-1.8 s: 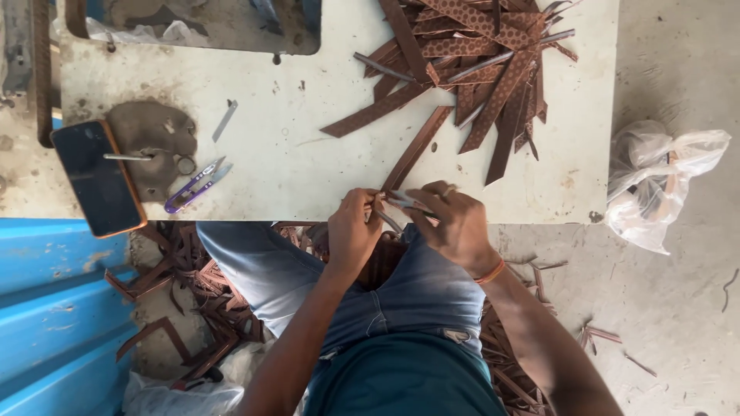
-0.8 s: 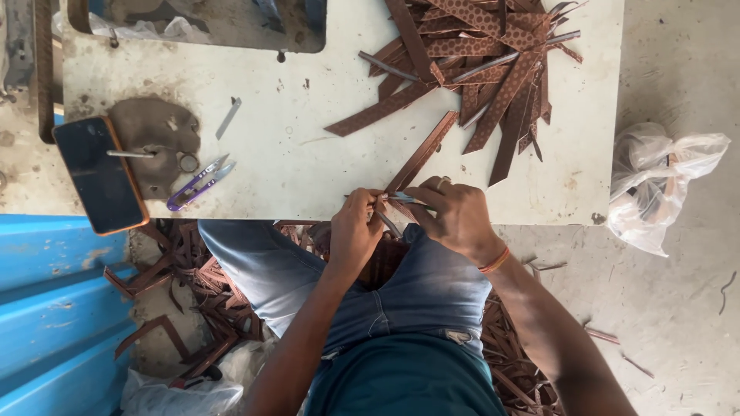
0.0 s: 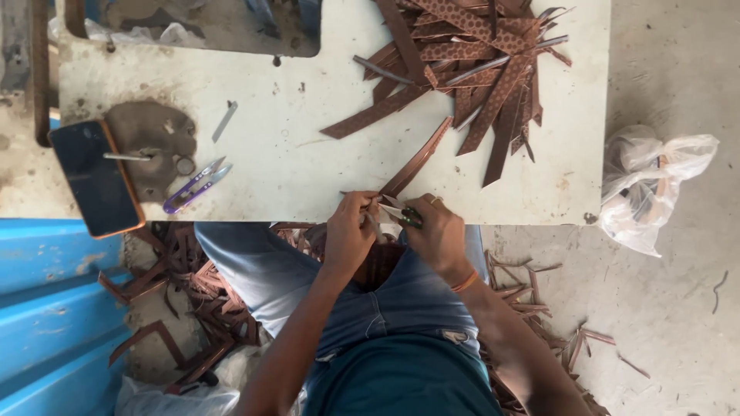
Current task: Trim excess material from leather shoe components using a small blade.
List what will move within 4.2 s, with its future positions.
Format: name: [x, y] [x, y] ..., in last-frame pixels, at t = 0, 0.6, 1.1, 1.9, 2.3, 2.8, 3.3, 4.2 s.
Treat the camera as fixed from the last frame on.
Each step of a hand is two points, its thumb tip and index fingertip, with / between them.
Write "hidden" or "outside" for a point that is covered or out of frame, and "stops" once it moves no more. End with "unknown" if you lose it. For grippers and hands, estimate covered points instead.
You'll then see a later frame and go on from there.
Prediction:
dark green thread snips: [404, 214] [468, 220] [449, 229] [417, 245] [422, 219] [412, 191] [431, 201] [411, 202]
brown V-shaped leather strap: [395, 186] [441, 199] hidden hidden hidden hidden hidden hidden
brown V-shaped leather strap: [416, 87] [416, 87] [416, 87] [383, 212] [381, 186] [382, 179] [400, 180] [400, 179]
left hand: [381, 208]/[371, 205] [291, 253]/[294, 254] [359, 244]/[351, 239] [361, 203]/[372, 201] [375, 171]/[376, 162] [376, 196]/[374, 184] [404, 196]/[394, 193] [391, 196]/[391, 196]
right hand: [408, 212]/[410, 203] [462, 224]/[455, 214] [438, 113]/[456, 100] [412, 246]/[393, 230] [413, 220]/[416, 206] [412, 191]/[417, 183] [427, 195]/[429, 189] [419, 206]/[416, 195]

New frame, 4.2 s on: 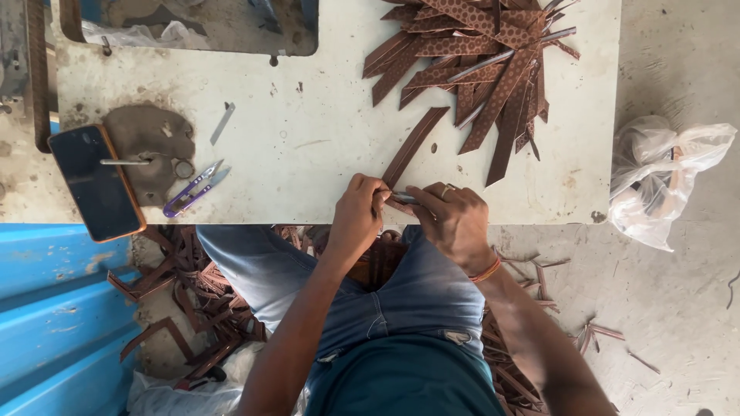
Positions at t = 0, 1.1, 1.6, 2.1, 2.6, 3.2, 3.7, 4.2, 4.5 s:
dark green thread snips: [406, 199] [402, 194] [431, 199] [419, 192] [400, 200] [413, 201] [394, 195] [396, 194] [390, 196]
brown V-shaped leather strap: [392, 177] [391, 175] [390, 178] [357, 177] [379, 176] stops
left hand: [385, 193]/[385, 193] [383, 193]/[381, 190] [379, 197]/[378, 188] [349, 191]/[349, 190] [371, 201]/[362, 192] [373, 191]/[371, 192] [375, 198]/[374, 193] stops
right hand: [414, 202]/[410, 191] [408, 194]/[407, 189] [417, 192]/[421, 187] [408, 191]/[417, 183] [405, 201]/[402, 190] [406, 200]/[409, 187] [401, 195]/[396, 192] [402, 198]/[401, 188] [395, 196]/[396, 192]

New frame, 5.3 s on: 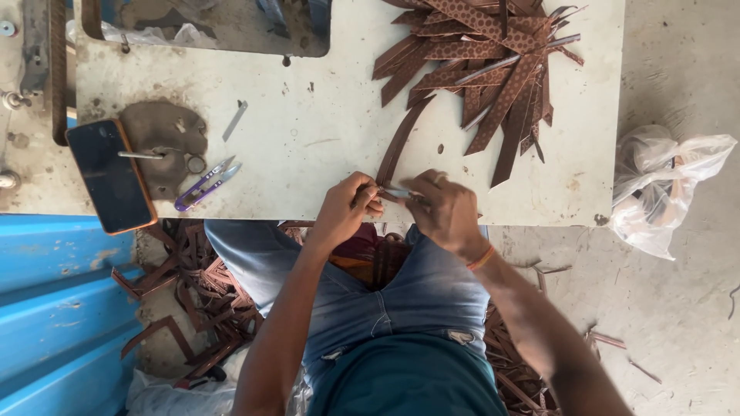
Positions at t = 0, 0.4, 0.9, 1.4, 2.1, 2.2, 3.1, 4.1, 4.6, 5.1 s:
dark green thread snips: [401, 194] [418, 196] [422, 199] [396, 195] [396, 195] [400, 195] [407, 201] [385, 195] [408, 211] [458, 207]
brown V-shaped leather strap: [385, 178] [387, 183] [388, 183] [388, 181] [389, 180] [388, 180] [394, 181] [381, 182] [385, 191] [426, 184]
left hand: [373, 189]/[376, 189] [371, 203]/[364, 194] [378, 192]/[374, 193] [378, 189]/[376, 192] [377, 190]/[374, 193] [378, 190]/[374, 194] [375, 195]/[371, 196] [366, 192]/[364, 194] [352, 195]/[353, 198] [317, 245]/[320, 244]
right hand: [401, 196]/[403, 187] [404, 202]/[418, 186] [407, 203]/[419, 175] [401, 202]/[402, 187] [400, 200]/[402, 191] [402, 202]/[405, 189] [399, 197]/[403, 189] [384, 200]/[383, 193] [400, 213]/[404, 203] [453, 202]/[447, 196]

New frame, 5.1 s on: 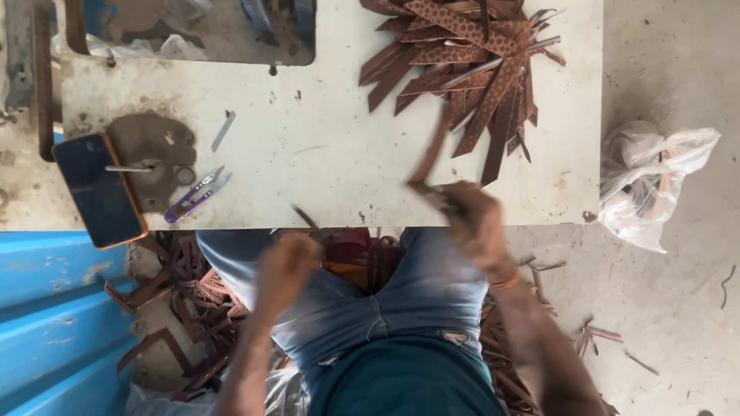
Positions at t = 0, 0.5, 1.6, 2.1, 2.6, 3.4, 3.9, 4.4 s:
dark green thread snips: [451, 205] [490, 116] [409, 163] [407, 184] [388, 185] stops
brown V-shaped leather strap: [513, 59] [513, 59] [365, 162] [372, 167] [370, 172] [377, 173] [374, 172] [372, 170]
left hand: [314, 249]/[317, 247] [358, 241]/[351, 234] [374, 187]/[369, 171] [372, 181]/[368, 175] [370, 184]/[359, 177] [371, 186]/[365, 177] [368, 183]/[363, 174] [366, 184]/[361, 172]
right hand: [446, 199]/[439, 194] [482, 111]/[497, 99] [418, 169]/[408, 149] [397, 185]/[401, 171] [396, 190]/[394, 178] [396, 192]/[394, 184] [394, 190]/[393, 183] [396, 191]/[391, 176]

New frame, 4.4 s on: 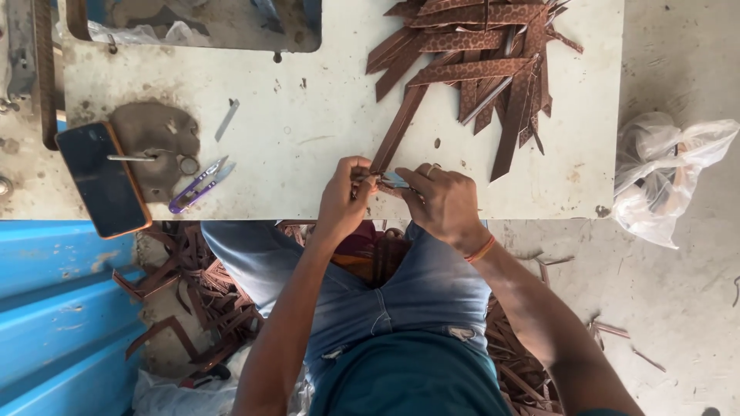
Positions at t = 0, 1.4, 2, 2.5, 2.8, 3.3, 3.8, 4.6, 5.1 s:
dark green thread snips: [398, 181] [427, 195] [393, 185] [395, 182] [395, 181] [395, 182] [397, 184] [422, 178] [423, 185]
left hand: [372, 179]/[368, 166] [376, 181]/[375, 179] [375, 181]/[375, 182] [376, 181]/[375, 182] [375, 180]/[375, 181] [376, 181]/[375, 182] [377, 182]/[377, 184] [372, 180]/[374, 183] [368, 182]/[371, 184]
right hand: [404, 187]/[399, 172] [409, 196]/[414, 172] [399, 190]/[399, 184] [401, 186]/[400, 178] [398, 187]/[398, 177] [397, 186]/[397, 176] [403, 184]/[400, 180] [405, 179]/[407, 170] [413, 188]/[416, 171]

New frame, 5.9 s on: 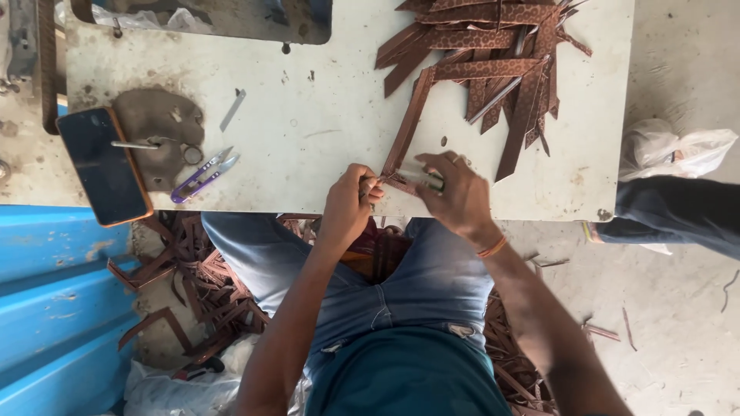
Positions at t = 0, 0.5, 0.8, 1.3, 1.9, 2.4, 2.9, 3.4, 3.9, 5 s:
dark green thread snips: [428, 178] [451, 185] [377, 226] [549, 82] [515, 95] [420, 201] [423, 194] [412, 188] [412, 180] [424, 193]
brown V-shaped leather strap: [391, 169] [428, 172] [346, 207] hidden hidden hidden hidden hidden hidden hidden
brown V-shaped leather strap: [525, 67] [525, 67] [525, 67] [525, 67] [497, 97] [400, 175] [384, 179] [380, 171] [388, 177] [388, 184]
left hand: [372, 180]/[374, 177] [361, 209]/[366, 202] [361, 230]/[350, 227] [363, 222]/[352, 214] [386, 249]/[384, 243] [357, 183]/[386, 189] [378, 184]/[372, 176] [387, 185]/[370, 167] [372, 190]/[366, 181] [385, 190]/[383, 187]
right hand: [409, 180]/[414, 166] [434, 186]/[439, 177] [374, 241]/[363, 218] [543, 78]/[564, 64] [506, 99]/[520, 83] [421, 208]/[417, 190] [414, 196]/[419, 175] [411, 192]/[412, 175] [398, 179]/[408, 174] [411, 192]/[422, 183]

